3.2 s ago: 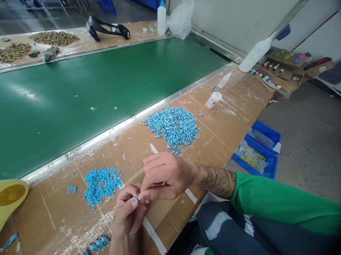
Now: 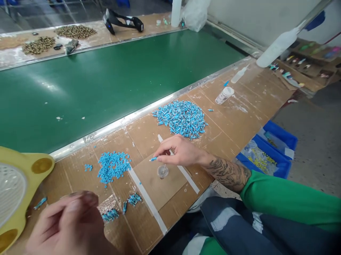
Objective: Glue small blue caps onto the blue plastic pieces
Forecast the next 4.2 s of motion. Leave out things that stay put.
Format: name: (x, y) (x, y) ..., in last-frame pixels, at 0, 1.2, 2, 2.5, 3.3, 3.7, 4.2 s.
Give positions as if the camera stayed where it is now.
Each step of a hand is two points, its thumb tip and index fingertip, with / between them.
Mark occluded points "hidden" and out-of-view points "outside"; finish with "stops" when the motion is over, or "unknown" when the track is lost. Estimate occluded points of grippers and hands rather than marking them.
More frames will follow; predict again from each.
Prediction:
small blue cap: hidden hidden (131, 178) (136, 177) (136, 170) (134, 169) (133, 172)
blue plastic piece: (153, 159) (163, 158) (140, 173) (139, 174) (138, 168) (136, 168) (135, 172)
left hand: (82, 197)/(85, 194) (138, 183)/(136, 192) (132, 179)/(130, 179) (134, 178)/(134, 177) (133, 171)/(132, 172) (132, 170)/(131, 170) (128, 172)/(131, 171)
right hand: (159, 159)/(155, 159) (168, 158)/(164, 159) (148, 171)/(142, 174) (148, 172)/(144, 175) (147, 167)/(147, 169) (145, 168)/(147, 170) (144, 178)/(141, 180)

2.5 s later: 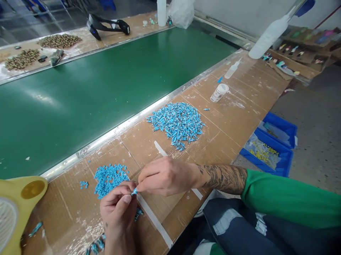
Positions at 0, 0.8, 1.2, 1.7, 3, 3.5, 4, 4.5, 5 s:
small blue cap: (132, 194) (131, 186) (129, 185) (128, 189) (128, 192) (129, 191) (132, 192) (132, 191) (129, 192)
blue plastic piece: (135, 191) (134, 184) (132, 183) (130, 190) (131, 192) stops
left hand: (130, 195)/(130, 194) (128, 188)/(128, 188) (128, 186)/(127, 185) (122, 191)/(127, 187) (124, 191)/(129, 193) (126, 191)/(130, 191) (130, 191)/(131, 193) (130, 189)/(132, 188) (123, 195)/(126, 190)
right hand: (144, 188)/(140, 191) (142, 183)/(143, 184) (141, 184)/(144, 184) (140, 195)/(138, 197) (141, 197)/(139, 198) (140, 197)/(140, 197) (142, 199)/(140, 198) (142, 196)/(140, 196) (141, 199)/(137, 197)

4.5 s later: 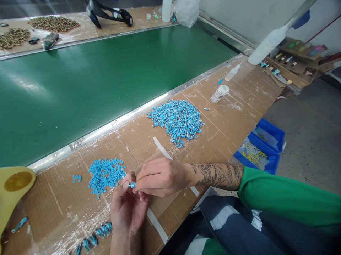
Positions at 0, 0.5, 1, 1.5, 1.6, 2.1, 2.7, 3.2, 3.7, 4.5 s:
small blue cap: (131, 185) (128, 186) (126, 188) (123, 187) (122, 187) (121, 186) hidden hidden hidden hidden
blue plastic piece: (133, 185) (132, 186) (129, 187) (126, 187) (125, 187) (124, 186) (136, 222) (129, 217) (102, 232) (105, 234)
bunch of capped blue pieces: (95, 237) (95, 237) (95, 237) (95, 237) (95, 237) (95, 237) outside outside outside outside
left hand: (128, 184)/(130, 183) (122, 189)/(125, 184) (122, 192)/(123, 185) (122, 195)/(118, 187) (121, 195)/(117, 187) (120, 196)/(115, 187) (125, 224)/(120, 214) (117, 229)/(120, 220) outside (103, 196)/(103, 195)
right hand: (142, 191)/(138, 191) (142, 193)/(136, 191) (138, 193)/(133, 191) (135, 194)/(129, 192) (134, 193)/(128, 192) (132, 192)/(127, 190) (142, 227)/(140, 224) (136, 225)/(139, 222) (105, 243)/(114, 238) (164, 158)/(164, 159)

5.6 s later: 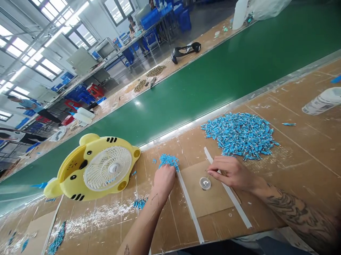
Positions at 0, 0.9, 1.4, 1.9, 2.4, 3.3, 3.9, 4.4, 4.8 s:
thin wooden glue stick: (206, 182) (206, 182) (206, 182) (206, 182) (203, 184) (191, 179) (206, 183) stops
left hand: (174, 176)/(172, 173) (172, 176)/(172, 177) (176, 175)/(174, 181) (173, 176)/(171, 181) (187, 178)/(187, 179) (188, 182)/(189, 183) (186, 181)/(188, 182) (183, 177)/(184, 179) (184, 177)/(185, 179)
right hand: (210, 172)/(210, 174) (210, 173)/(211, 175) (210, 173)/(211, 175) (208, 182)/(205, 175) (205, 186)/(207, 186) (194, 180)/(196, 181) (205, 157)/(210, 157) (206, 141)/(206, 142) (197, 174)/(197, 172)

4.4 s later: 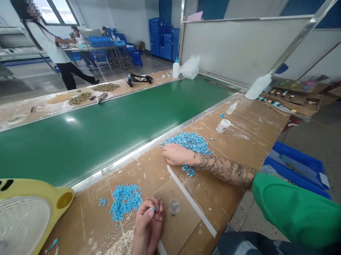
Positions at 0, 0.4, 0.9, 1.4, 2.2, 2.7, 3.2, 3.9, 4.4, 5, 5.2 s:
small blue cap: (153, 208) (153, 209) (161, 213) (165, 220) (165, 218) (161, 232) hidden hidden hidden hidden hidden
blue plastic piece: hidden (164, 196) (165, 214) (169, 221) (169, 217) (166, 229) outside outside stops
left hand: (151, 210)/(152, 211) (152, 209)/(153, 211) (161, 212)/(161, 213) (165, 219)/(167, 219) (165, 216)/(168, 216) (158, 225)/(163, 229) outside (126, 216)/(126, 217) (126, 221)/(125, 221) (130, 218)/(126, 229) (129, 216)/(127, 225)
right hand: (168, 158)/(168, 159) (168, 197)/(167, 195) (173, 214)/(170, 215) (177, 219)/(174, 224) (173, 216)/(170, 219) (175, 231)/(171, 228) outside (171, 185)/(172, 187) (175, 188)/(175, 190) (173, 193)/(173, 195) (171, 194)/(172, 195)

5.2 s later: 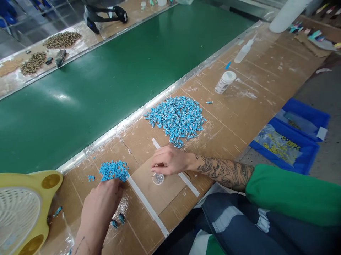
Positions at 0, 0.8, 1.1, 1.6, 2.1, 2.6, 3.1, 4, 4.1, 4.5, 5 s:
thin wooden glue stick: (159, 176) (159, 177) (158, 179) (156, 179) (138, 188) (151, 176) (159, 177) (159, 177) (159, 177) (159, 177) hidden
small blue cap: hidden hidden hidden (128, 189) (136, 190) (137, 189) (136, 187) (131, 184) stops
blue plastic piece: hidden hidden hidden hidden hidden hidden hidden (136, 176) (134, 178) (135, 182) (132, 186)
left hand: (117, 188)/(117, 194) (118, 189)/(119, 195) (119, 190)/(117, 190) (128, 191)/(129, 190) (135, 192)/(137, 192) (135, 192)/(136, 190) (136, 188)/(136, 188) (131, 186)/(130, 185) stops
right hand: (152, 170)/(155, 170) (159, 176)/(162, 173) (159, 180)/(162, 178) (154, 180)/(157, 178) (136, 190)/(142, 186) (147, 180)/(153, 177) (156, 128)/(158, 128) (136, 179)/(135, 172) (135, 181)/(135, 175) (132, 181)/(137, 177) (133, 187)/(134, 183)

